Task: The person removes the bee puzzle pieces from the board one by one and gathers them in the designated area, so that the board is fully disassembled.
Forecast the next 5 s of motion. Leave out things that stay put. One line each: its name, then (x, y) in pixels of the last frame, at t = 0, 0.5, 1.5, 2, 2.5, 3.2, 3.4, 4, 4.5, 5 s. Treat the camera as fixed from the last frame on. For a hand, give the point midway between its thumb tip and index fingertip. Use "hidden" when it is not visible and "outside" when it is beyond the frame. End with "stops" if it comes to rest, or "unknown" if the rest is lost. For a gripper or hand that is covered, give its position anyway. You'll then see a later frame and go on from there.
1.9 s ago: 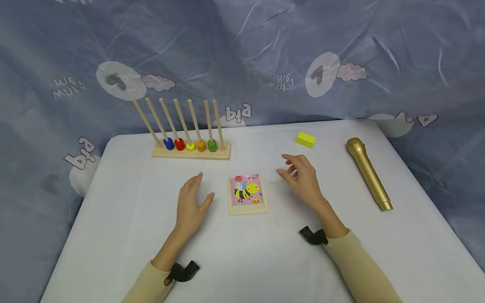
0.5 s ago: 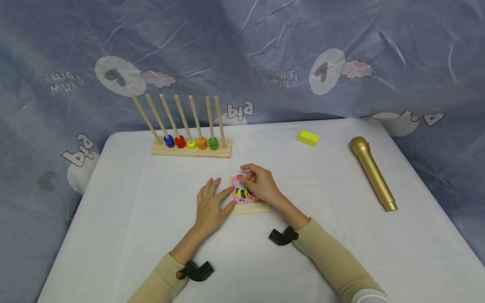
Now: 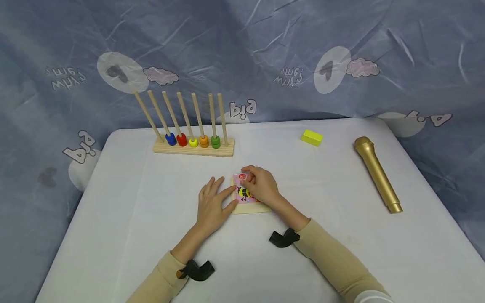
pink corner puzzle piece with red flower: (239, 178) (240, 179) (238, 178) (239, 175) (274, 167) (299, 166) stops
right hand: (247, 176) (246, 179) (246, 179) (247, 174) (283, 165) (309, 163) (312, 165) (313, 164) (312, 166) (309, 159)

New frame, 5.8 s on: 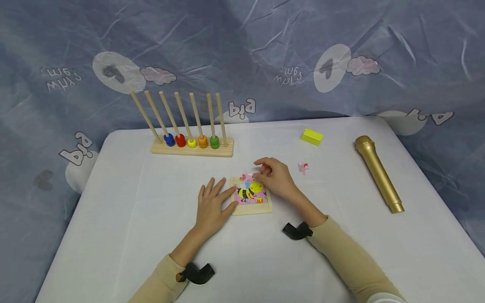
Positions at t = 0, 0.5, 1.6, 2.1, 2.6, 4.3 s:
pink edge puzzle piece with wing tip: (248, 178) (248, 178) (248, 178) (248, 177) (248, 177) (316, 166)
right hand: (260, 170) (253, 174) (254, 178) (255, 177) (257, 174) (327, 162)

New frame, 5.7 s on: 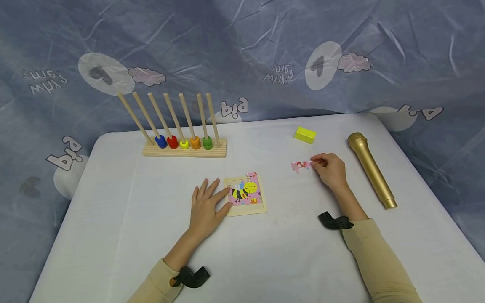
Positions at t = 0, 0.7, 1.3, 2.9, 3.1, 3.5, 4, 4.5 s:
right hand: (319, 161) (319, 154) (267, 166) (258, 176) (258, 177) (258, 176) (258, 176) (261, 170)

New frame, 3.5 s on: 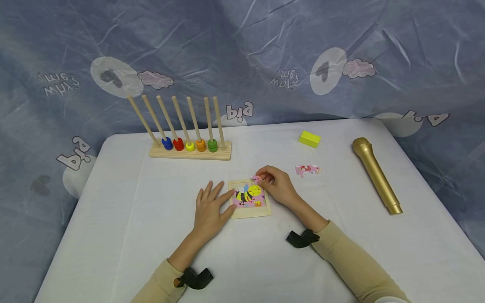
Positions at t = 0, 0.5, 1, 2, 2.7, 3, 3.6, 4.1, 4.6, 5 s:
pink corner puzzle piece with bee antennae: (257, 178) (257, 178) (258, 175) (326, 165) (325, 167) stops
right hand: (263, 179) (263, 178) (266, 173) (337, 161) (336, 163) (335, 164) (334, 165) (334, 165) (334, 165) (333, 160)

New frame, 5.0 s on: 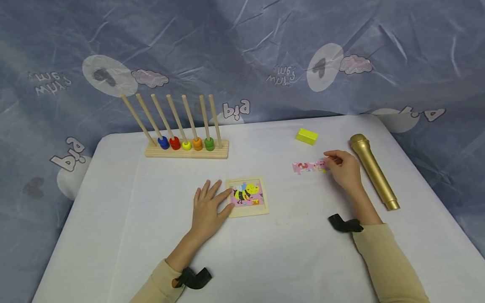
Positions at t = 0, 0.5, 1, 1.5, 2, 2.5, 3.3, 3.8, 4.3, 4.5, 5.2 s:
pink puzzle piece with bee tail: (236, 191) (236, 191) (236, 191) (236, 191) (236, 191) (236, 191) (235, 191) (236, 189) (258, 180) (285, 176) (301, 175)
right hand: (331, 157) (283, 167) (246, 180) (242, 185) (242, 191) (242, 191) (242, 190) (243, 186) (266, 176) (292, 171) (311, 172)

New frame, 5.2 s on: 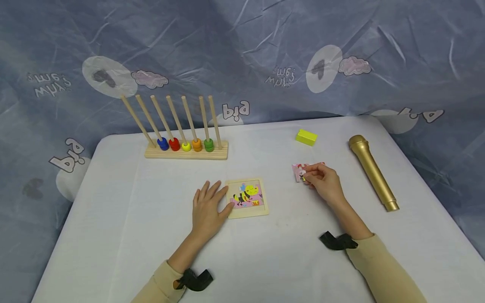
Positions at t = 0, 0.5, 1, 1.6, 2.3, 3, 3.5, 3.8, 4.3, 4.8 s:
right hand: (310, 173) (310, 175) (311, 175) (310, 176) (310, 177) (309, 178) (311, 172) (299, 169) (261, 180) (251, 186)

